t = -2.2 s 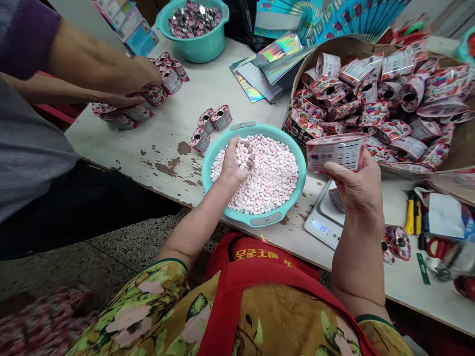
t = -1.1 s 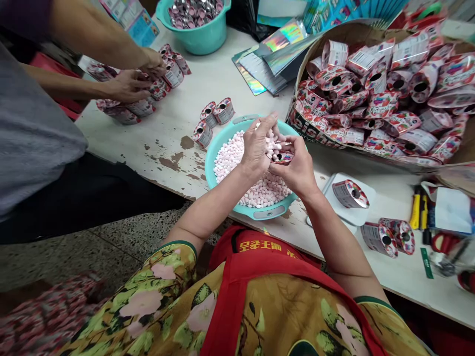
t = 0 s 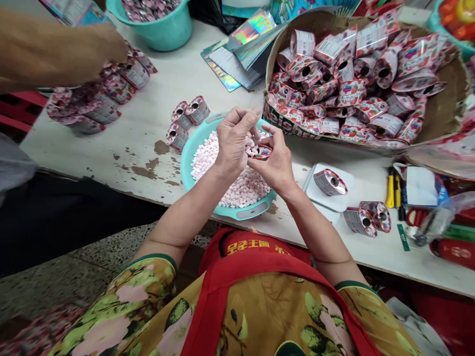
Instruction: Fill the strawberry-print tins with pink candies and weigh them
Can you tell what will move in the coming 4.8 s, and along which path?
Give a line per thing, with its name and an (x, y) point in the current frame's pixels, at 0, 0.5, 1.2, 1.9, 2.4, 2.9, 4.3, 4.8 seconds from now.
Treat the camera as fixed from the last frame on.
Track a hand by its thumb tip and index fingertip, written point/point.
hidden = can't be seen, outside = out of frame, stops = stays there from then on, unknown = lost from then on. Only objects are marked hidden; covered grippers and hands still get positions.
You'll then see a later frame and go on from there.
strawberry-print tin: (260, 152) (267, 154) (268, 157) (372, 188) (341, 185) (341, 185) (279, 162) (335, 185)
strawberry-print tin: (330, 182) (330, 182) (330, 182) hidden hidden (215, 111) stops
left hand: (264, 99)/(252, 120) (273, 99)/(263, 118) (271, 92)/(268, 118) unknown
right hand: (248, 156)/(260, 125) (254, 157)/(265, 125) (253, 161)/(262, 133) (367, 183)/(390, 180) (424, 217)/(432, 214) (362, 197)/(373, 191) (273, 169)/(277, 156) (356, 136)/(375, 121)

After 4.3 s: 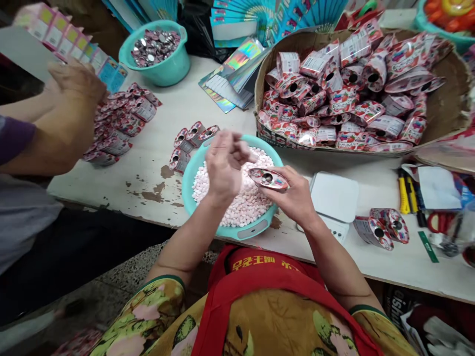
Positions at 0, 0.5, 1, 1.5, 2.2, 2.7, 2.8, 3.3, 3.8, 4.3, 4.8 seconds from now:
strawberry-print tin: (269, 180) (332, 196) stops
strawberry-print tin: hidden hidden hidden (291, 189) (245, 171) (253, 167) (254, 168) (261, 174) (300, 204) (342, 235) (369, 250)
left hand: (228, 129)/(243, 137) (257, 185)/(250, 181) (234, 166)/(232, 167) (212, 149)/(219, 160) (220, 122)/(222, 142) (234, 116)/(233, 139) (240, 116)/(237, 140) (253, 119)/(256, 146) unknown
right hand: (263, 188)/(266, 175) (344, 146)/(361, 129) unknown

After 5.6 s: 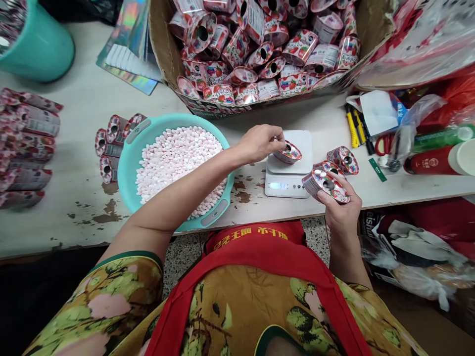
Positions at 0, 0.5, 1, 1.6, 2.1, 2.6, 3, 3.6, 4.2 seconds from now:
strawberry-print tin: (288, 152) (288, 152) (288, 152) (258, 133) (295, 200) (283, 211) (287, 211) (298, 212) (305, 208)
strawberry-print tin: (326, 186) (317, 183) (306, 179) (295, 149) (293, 148) (293, 148) (293, 148) (293, 148) (300, 150)
left hand: (283, 145)/(281, 147) (298, 132)/(291, 152) (288, 151)/(284, 165) (257, 140)/(257, 143) (261, 176)/(267, 189) (278, 192)/(278, 199) (276, 186)/(279, 192) (269, 196)/(266, 198) (300, 151)/(298, 142)
right hand: (317, 191)/(328, 173) (305, 187)/(312, 169) (296, 184)/(303, 171) (290, 155)/(301, 140) (287, 211)/(292, 193) (278, 222)/(280, 205) (282, 223)/(285, 206) (291, 222)/(298, 208) (298, 217)/(303, 205)

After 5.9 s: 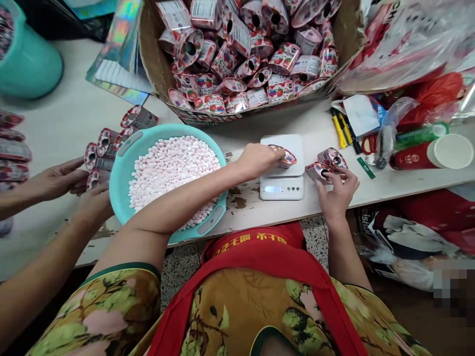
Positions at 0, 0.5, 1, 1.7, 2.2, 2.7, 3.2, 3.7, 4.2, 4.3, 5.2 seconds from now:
strawberry-print tin: (283, 157) (283, 157) (282, 158) (261, 186) (278, 211) (285, 214) (297, 203) (294, 183) (199, 107) (91, 103) (113, 145)
strawberry-print tin: (320, 173) (322, 174) (325, 183) (297, 152) (286, 150) (286, 150) (286, 150) (286, 150) (286, 150) (286, 150) (224, 175)
right hand: (317, 180)/(322, 176) (320, 181)/(320, 180) (318, 185)/(331, 178) (293, 156)/(300, 144) (273, 225)/(271, 208) (282, 224)/(282, 211) (290, 212)/(293, 200) (280, 191)/(284, 180) (261, 162)/(279, 129) (275, 160)/(303, 132) (220, 176)/(224, 163)

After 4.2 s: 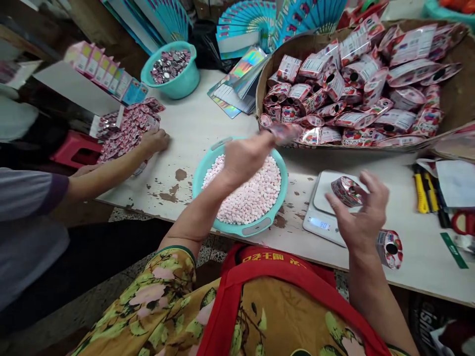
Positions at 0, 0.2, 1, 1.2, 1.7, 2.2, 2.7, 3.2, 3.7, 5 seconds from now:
strawberry-print tin: (283, 133) (211, 112) (207, 140) stops
strawberry-print tin: (348, 192) (348, 192) (290, 196) (294, 195) (322, 202) (343, 200) (343, 200) (343, 200) (343, 200) hidden
left hand: (274, 140)/(271, 142) (224, 112)/(220, 123) (260, 168)/(286, 174) (267, 172)/(282, 175) (257, 164)/(262, 173) (270, 181)/(271, 180) (278, 183)/(279, 185) (338, 189)/(342, 191) (259, 172)/(255, 170) unknown
right hand: (326, 197)/(358, 174) (335, 198)/(378, 184) (289, 196)/(293, 186) (291, 196)/(297, 184) (312, 211)/(324, 197) (355, 217)/(377, 202) (419, 252)/(433, 249) (412, 263)/(414, 258) (413, 262)/(424, 258) (380, 242)/(406, 239)

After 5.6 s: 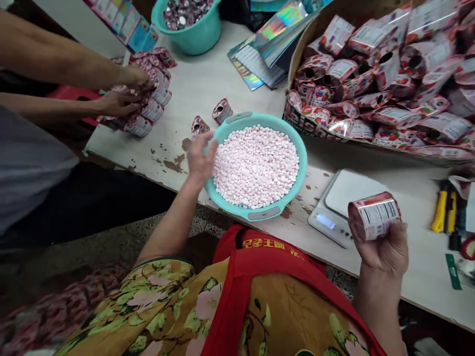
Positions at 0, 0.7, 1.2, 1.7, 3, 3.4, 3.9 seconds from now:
strawberry-print tin: (374, 217) (291, 181) (267, 165) hidden (283, 164) (286, 167) (287, 166)
left hand: (215, 141)/(210, 136) (262, 140)/(256, 141) (244, 110)/(253, 120) (259, 108)/(261, 122) (278, 108)/(277, 120) (283, 114)/(278, 129) (286, 115)/(283, 126)
right hand: (386, 216)/(376, 202) (289, 176)/(294, 161) (258, 172)/(260, 158) unknown

